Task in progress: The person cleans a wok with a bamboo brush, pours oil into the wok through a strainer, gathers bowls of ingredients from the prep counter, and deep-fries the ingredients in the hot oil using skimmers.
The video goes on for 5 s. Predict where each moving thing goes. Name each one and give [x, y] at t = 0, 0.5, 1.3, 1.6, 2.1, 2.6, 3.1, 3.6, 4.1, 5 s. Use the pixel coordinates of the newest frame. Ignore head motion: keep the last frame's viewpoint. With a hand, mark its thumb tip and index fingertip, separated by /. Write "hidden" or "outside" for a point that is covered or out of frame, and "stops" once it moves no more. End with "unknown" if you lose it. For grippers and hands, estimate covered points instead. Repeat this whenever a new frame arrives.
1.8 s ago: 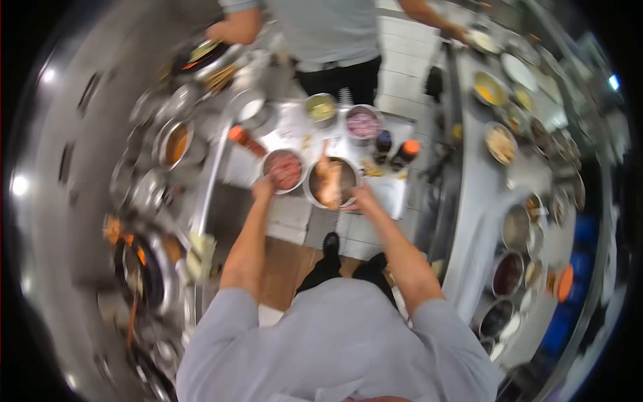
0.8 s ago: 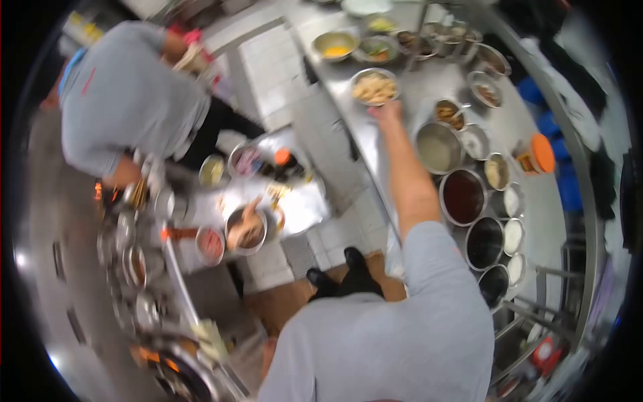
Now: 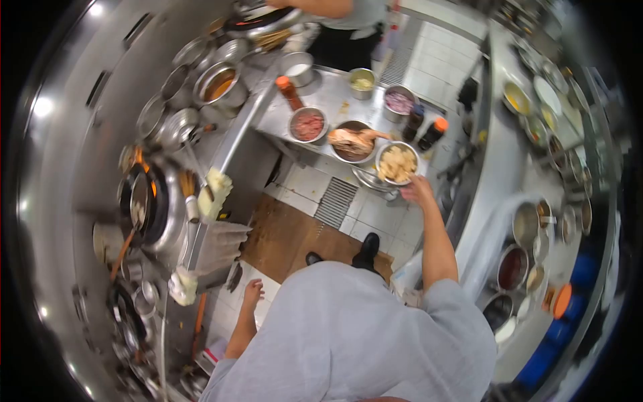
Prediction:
long steel ladle: [197, 166] [197, 166] [197, 166] [193, 161] [154, 177] [157, 204] [134, 203] [121, 222] [123, 220] [112, 247]
mesh skimmer with wooden handle: [139, 206] [139, 206] [139, 206] [139, 206] [139, 206] [134, 215] [133, 209] [125, 216] [123, 212] [136, 205]
left hand: [262, 281]/[262, 277] [273, 312]/[274, 310] [214, 315]/[213, 312] [168, 314]/[168, 312] [113, 288]/[117, 285] [111, 275]/[112, 275] [127, 258]/[132, 251] [125, 267]/[126, 263] [130, 274]/[129, 268] [133, 264]/[135, 258]
right hand: [413, 171]/[412, 175] [367, 244]/[362, 233] [225, 194]/[222, 184] [203, 188]/[203, 174] [165, 212]/[168, 211] [178, 246]/[180, 243] [154, 235]/[155, 230] [137, 240]/[134, 226] [137, 231]/[130, 217] [119, 243]/[120, 246]

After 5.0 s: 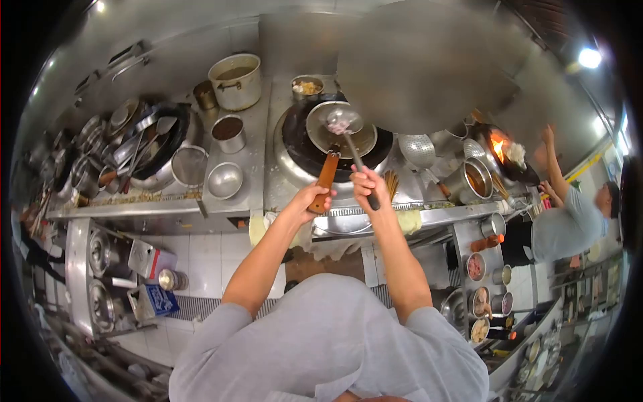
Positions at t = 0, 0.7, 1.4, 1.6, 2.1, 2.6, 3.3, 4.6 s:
long steel ladle: [353, 151] [367, 162] [299, 152] [309, 148] [406, 143] [427, 185] [432, 196] [432, 196]
small steel bowl: [224, 181] [225, 179] [254, 132] [268, 128] [298, 119] [381, 145] [462, 355] outside
left hand: [327, 186]/[329, 181] [220, 186]/[220, 189] [240, 141]/[240, 146] [253, 136]/[253, 139] [279, 130]/[281, 130] [356, 152]/[353, 154] [451, 335]/[448, 335] [417, 319]/[420, 311]
right hand: [366, 164]/[359, 165] [375, 182]/[366, 175] [313, 212]/[316, 184] [327, 210]/[329, 183] [409, 184]/[412, 170] [436, 209]/[444, 194] [439, 370]/[446, 369] outside

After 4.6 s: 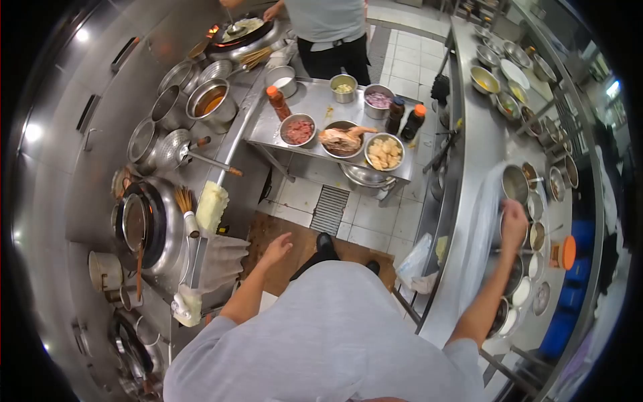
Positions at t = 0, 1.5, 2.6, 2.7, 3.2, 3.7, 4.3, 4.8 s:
steel bowl for pale food chunks: [385, 153] [194, 290] [157, 355] [160, 357] [159, 354] [101, 277] [87, 287] [142, 352]
mesh skimmer with wooden handle: [135, 223] [135, 223] [110, 212] [99, 206] [96, 195] [122, 235] [120, 206] [128, 215]
left hand: [291, 243]/[290, 233] [185, 308]/[187, 310] [172, 364]/[175, 364] [174, 366]/[178, 366] [171, 364]/[174, 363] [103, 278]/[101, 277] [100, 291]/[99, 291] [159, 356]/[159, 357]
right hand: [507, 203]/[509, 195] [185, 276]/[187, 275] [104, 244]/[105, 240] [99, 239]/[97, 233] [109, 212]/[98, 207] [132, 269]/[129, 258] [145, 242]/[131, 230] [144, 254]/[131, 243]

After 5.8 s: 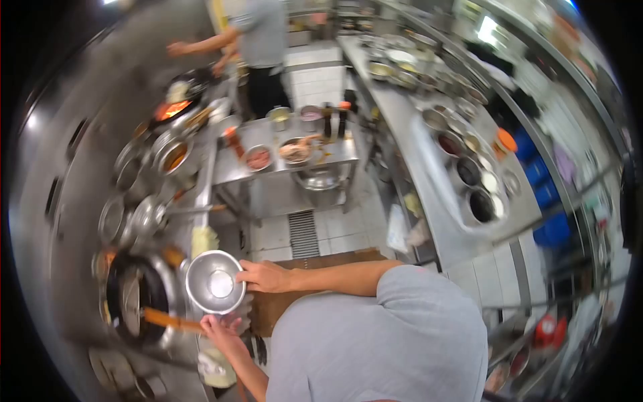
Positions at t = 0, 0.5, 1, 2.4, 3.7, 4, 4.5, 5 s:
steel bowl for pale food chunks: [216, 282] [428, 176] [406, 175] [468, 85] hidden hidden hidden hidden
left hand: [214, 315]/[210, 311] [365, 231]/[356, 219] [387, 190]/[386, 184] [354, 140]/[354, 137] [310, 322]/[310, 323] [355, 358]/[349, 356] [303, 363]/[304, 363] [352, 356]/[353, 357]
right hand: [249, 285]/[241, 279] [429, 201]/[429, 195] [413, 194]/[413, 189] [466, 99]/[467, 98] [352, 129]/[346, 127] [347, 239]/[341, 228] [276, 246]/[275, 240] [218, 283]/[221, 287]

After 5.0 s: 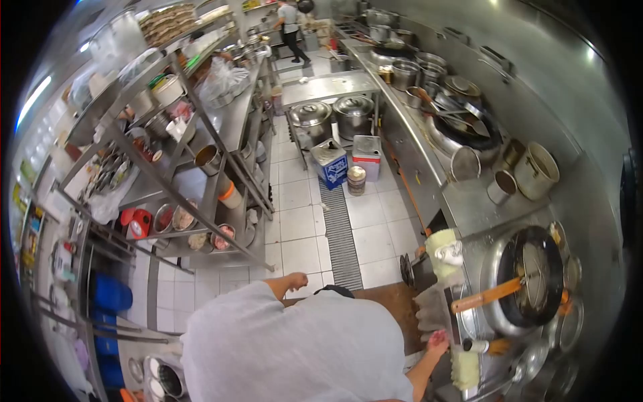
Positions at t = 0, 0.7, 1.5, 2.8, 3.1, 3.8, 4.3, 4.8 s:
left hand: [308, 282]/[308, 280] [325, 246]/[326, 245] [315, 230]/[316, 230] [338, 330]/[341, 333] [328, 329]/[330, 330] [359, 306]/[365, 312] [437, 295]/[438, 295] [381, 293]/[381, 296]
right hand: [448, 334]/[446, 331] [420, 325]/[414, 327] [429, 278]/[434, 280] [220, 386]/[212, 397] [218, 387]/[212, 398] [273, 349]/[276, 358] [275, 340]/[276, 347] [357, 345]/[362, 352]

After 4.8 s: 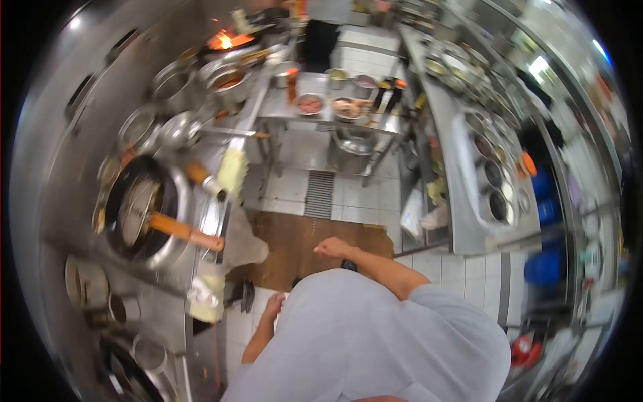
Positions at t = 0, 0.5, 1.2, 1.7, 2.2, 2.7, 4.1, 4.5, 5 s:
left hand: [283, 294]/[284, 290] [282, 297]/[282, 292] [292, 284]/[291, 278] [307, 263]/[305, 258] [314, 252]/[313, 250] [319, 186]/[320, 184] [327, 255]/[323, 251] [331, 279]/[327, 278] [307, 299]/[308, 300]
right hand: [322, 251]/[319, 241] [381, 273]/[382, 271] [408, 238]/[415, 225] [445, 169]/[457, 157] [450, 174]/[457, 158] [450, 174]/[458, 157] [447, 175]/[451, 160] [445, 177]/[449, 163] [397, 244]/[393, 234]

